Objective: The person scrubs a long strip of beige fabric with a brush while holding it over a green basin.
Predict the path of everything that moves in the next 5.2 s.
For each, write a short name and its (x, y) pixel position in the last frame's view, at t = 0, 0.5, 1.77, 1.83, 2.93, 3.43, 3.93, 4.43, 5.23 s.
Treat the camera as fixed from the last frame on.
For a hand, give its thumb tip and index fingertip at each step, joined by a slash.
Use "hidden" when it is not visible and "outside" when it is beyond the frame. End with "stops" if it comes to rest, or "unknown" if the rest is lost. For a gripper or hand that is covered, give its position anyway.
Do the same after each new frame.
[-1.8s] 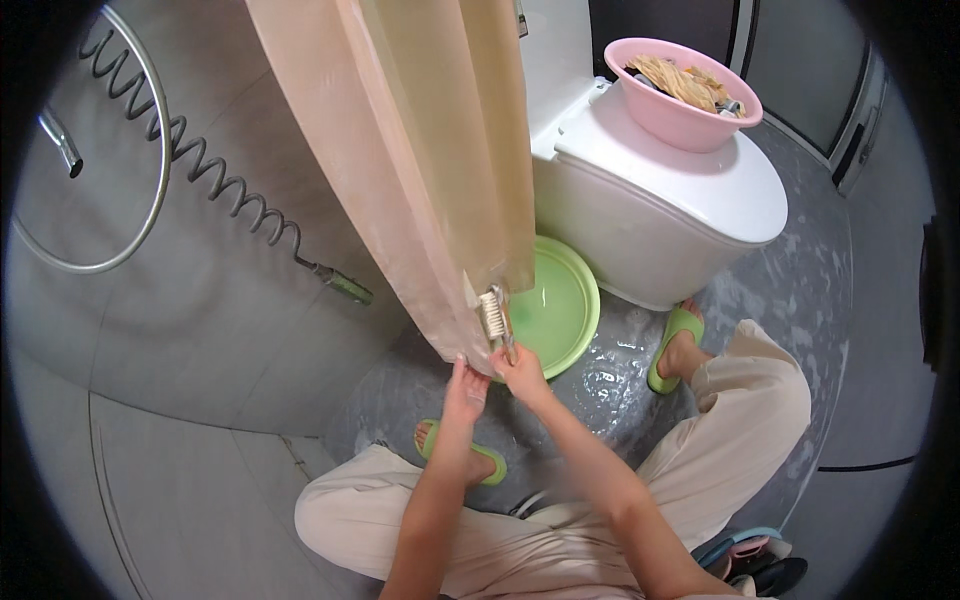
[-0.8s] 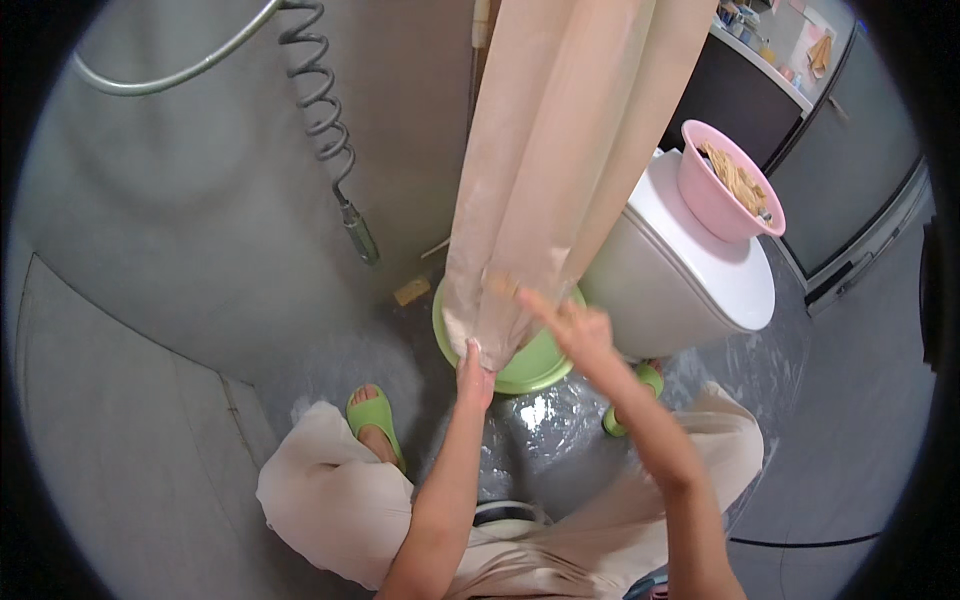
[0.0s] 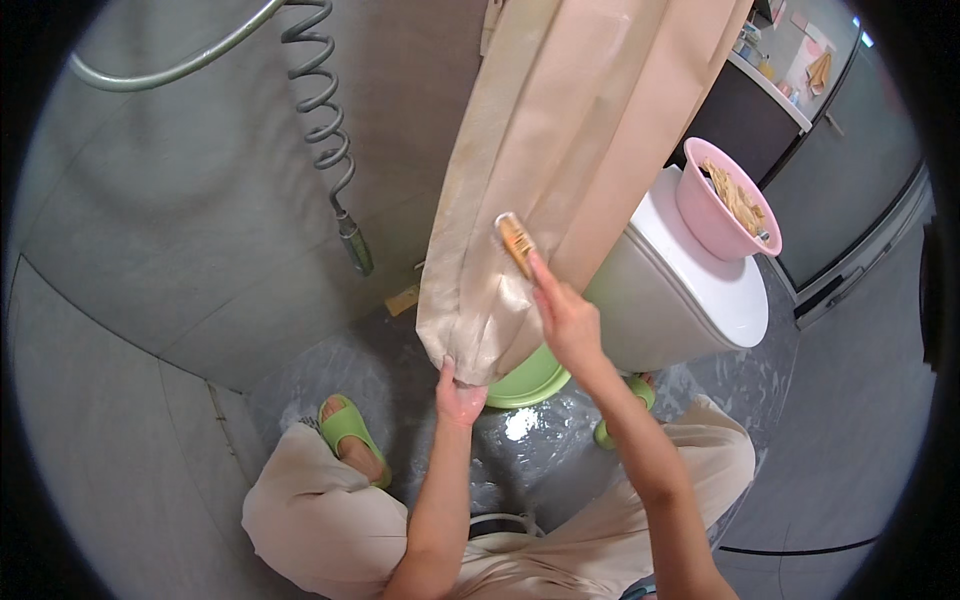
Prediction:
wooden scrub brush: (525, 255) (513, 343) (518, 343) (511, 347) (501, 359) (534, 301) (583, 199) (570, 219) (568, 194)
beige fabric shower curtain: (561, 172) (573, 191) (581, 201) (575, 197) (586, 171) (600, 179) (592, 179) (580, 170) (556, 168)
left hand: (445, 354)/(461, 336) (453, 346)/(489, 329) (482, 367)/(497, 360) (480, 367)/(490, 359) (482, 363)/(476, 351) (480, 360)/(477, 353) (479, 360)/(477, 355) (477, 359)/(472, 351) (473, 359)/(480, 347)
right hand: (538, 292)/(537, 256) (520, 395)/(524, 356) (523, 393)/(524, 352) (521, 395)/(517, 358) (539, 370)/(503, 354) (562, 328)/(532, 301) (610, 254)/(582, 213) (613, 255)/(578, 224) (604, 241)/(578, 208)

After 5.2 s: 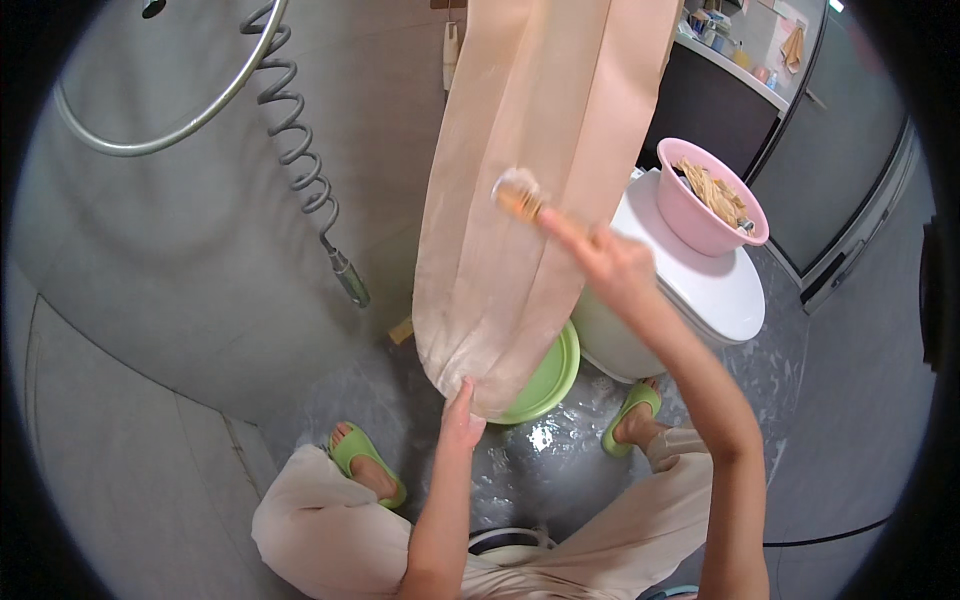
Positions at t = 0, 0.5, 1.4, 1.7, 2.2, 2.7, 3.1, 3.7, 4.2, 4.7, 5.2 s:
wooden scrub brush: (534, 211) (495, 351) (543, 225) (492, 373) (502, 359) (523, 325) (529, 316) (565, 253) (528, 339) (528, 345) (554, 353)
beige fabric shower curtain: (533, 187) (525, 184) (521, 188) (536, 188) (547, 185) (546, 183) (549, 179) (564, 182) (557, 190) (556, 196) (559, 207)
left hand: (469, 378)/(477, 367) (457, 375)/(462, 373) (458, 379)/(465, 372) (461, 378)/(473, 372) (462, 377)/(484, 367) (439, 383)/(463, 362) (474, 386)/(478, 378) (494, 394)/(496, 386) (489, 389)/(500, 385) (477, 385)/(496, 373) (495, 384)/(515, 366)
right hand: (576, 252)/(543, 224) (537, 358)/(501, 342) (578, 279)/(546, 244) (537, 370)/(501, 353) (526, 386)/(509, 354) (548, 354)/(526, 330) (573, 330)/(532, 312) (600, 306)/(567, 276) (560, 363)/(529, 340) (544, 381)/(528, 352) (553, 390)/(566, 357)

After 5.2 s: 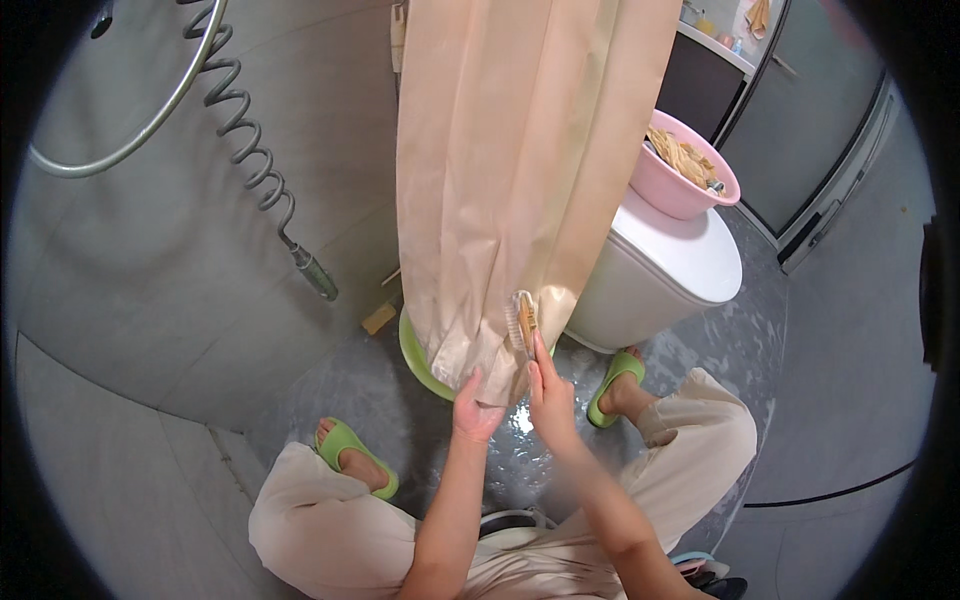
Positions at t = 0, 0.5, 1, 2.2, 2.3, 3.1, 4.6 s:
wooden scrub brush: (528, 328) (516, 354) (488, 403) (528, 358) (521, 365) (522, 300) (478, 332)
beige fabric shower curtain: (522, 180) (524, 196) (515, 200) (512, 216) (511, 216) (507, 205) (545, 132)
left hand: (471, 366)/(491, 345) (472, 372)/(498, 353) (457, 371)/(485, 355) (463, 370)/(500, 351) (462, 372)/(497, 353) (482, 378)/(491, 366) (473, 358)/(473, 352)
right hand: (530, 366)/(541, 331) (515, 400)/(529, 363) (498, 453)/(499, 412) (522, 420)/(529, 376) (518, 426)/(524, 382) (554, 341)/(534, 302) (523, 330)/(482, 315)

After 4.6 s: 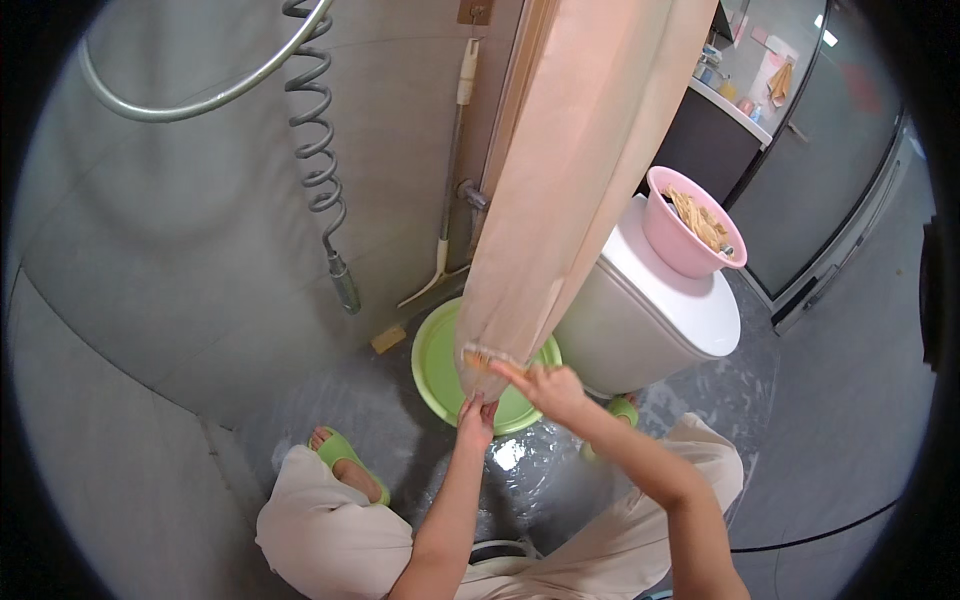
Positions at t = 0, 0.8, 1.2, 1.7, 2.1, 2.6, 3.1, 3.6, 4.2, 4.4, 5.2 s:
wooden scrub brush: (495, 364) (562, 196) (551, 172) (465, 358) (453, 407) (473, 380) (457, 410) (486, 392) (525, 276) (479, 370) (497, 325)
beige fabric shower curtain: (573, 183) (592, 180) (561, 192) (547, 201) (556, 216) (560, 225) (538, 227) (542, 233) (538, 224) (541, 214) (563, 220)
left hand: (478, 389)/(477, 383) (471, 366)/(475, 364) (450, 372)/(459, 356) (432, 387)/(450, 371) (427, 392)/(451, 372) (435, 387)/(458, 372) (422, 394)/(447, 375) (422, 392)/(448, 371) (455, 400)/(442, 385) (454, 398)/(443, 383) (460, 405)/(452, 393)
right hand: (536, 367)/(502, 348) (587, 243)/(580, 204) (568, 218)/(560, 180) (503, 369)/(471, 347) (485, 424)/(464, 399) (483, 431)/(479, 392) (480, 445)/(475, 408) (497, 443)/(489, 405) (555, 323)/(530, 291) (521, 384)/(487, 364) (532, 363)/(502, 336)

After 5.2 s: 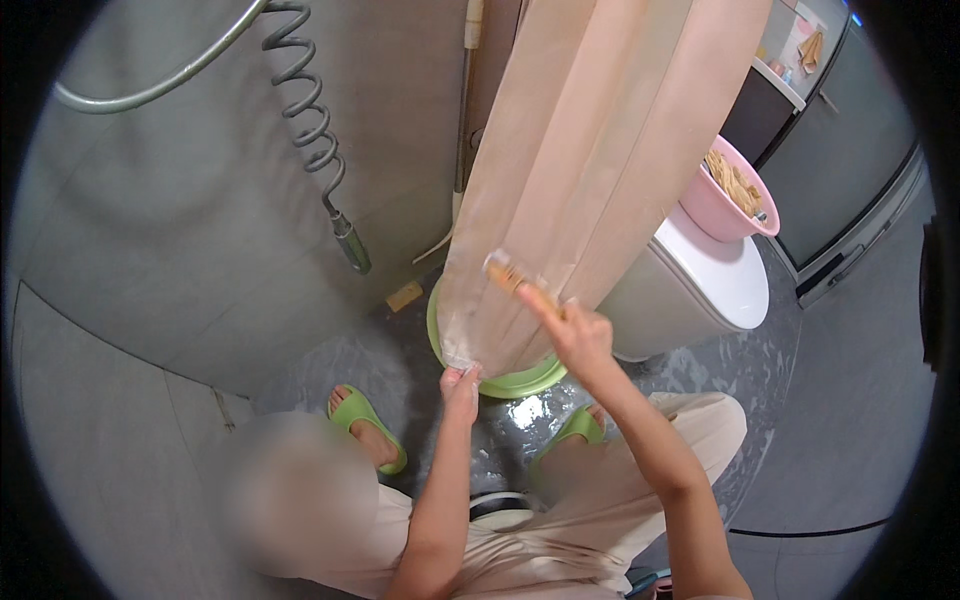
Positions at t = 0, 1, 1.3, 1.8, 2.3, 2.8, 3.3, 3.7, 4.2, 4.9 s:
wooden scrub brush: (521, 283) (554, 241) (609, 258) (615, 239) (566, 310) (605, 245) (619, 246) (630, 239) (578, 318) (548, 337)
beige fabric shower curtain: (593, 172) (596, 157) (622, 161) (619, 156) (632, 165) (621, 155) (608, 156) (584, 158) (587, 173) (572, 182)
left hand: (481, 365)/(474, 352) (510, 383)/(509, 369) (451, 360)/(481, 343) (531, 367)/(533, 361) (535, 351)/(539, 350) (525, 351)/(529, 350) (527, 351)/(531, 348) (529, 355)/(536, 350) (511, 331)/(533, 318) (494, 342)/(525, 326)
right hand: (557, 325)/(525, 296) (569, 276)/(584, 228) (608, 299)/(619, 249) (644, 283)/(642, 241) (601, 328)/(569, 303) (634, 279)/(611, 244) (639, 292)/(620, 253) (647, 295)/(628, 257) (577, 360)/(588, 327) (548, 399)/(550, 358)

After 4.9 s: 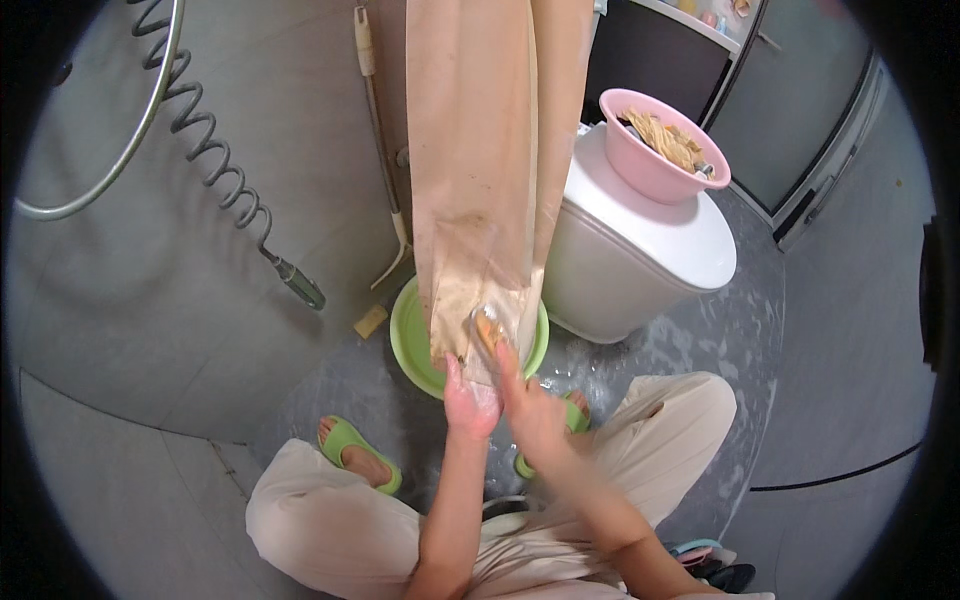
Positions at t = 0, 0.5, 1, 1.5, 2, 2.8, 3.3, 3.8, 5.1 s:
wooden scrub brush: (494, 339) (460, 387) (493, 324) (482, 350) (480, 327) (484, 376) (463, 325) (486, 251) (470, 311)
beige fabric shower curtain: (489, 180) (493, 182) (499, 189) (518, 174) (538, 150) (539, 146) (504, 141) (519, 141) (530, 130)
left hand: (443, 354)/(473, 332) (422, 360)/(461, 334) (435, 360)/(477, 335) (426, 356)/(469, 329) (464, 347)/(475, 338) (437, 318)/(442, 310) (437, 325)/(458, 314) (438, 346)/(460, 333) (453, 341)/(467, 330)
right hand: (508, 400)/(498, 359) (502, 424)/(483, 381) (511, 380)/(499, 335) (504, 399)/(490, 359) (491, 362)/(487, 328) (484, 382)/(484, 362) (486, 374)/(469, 343) (519, 285)/(484, 258) (513, 312)/(473, 302)

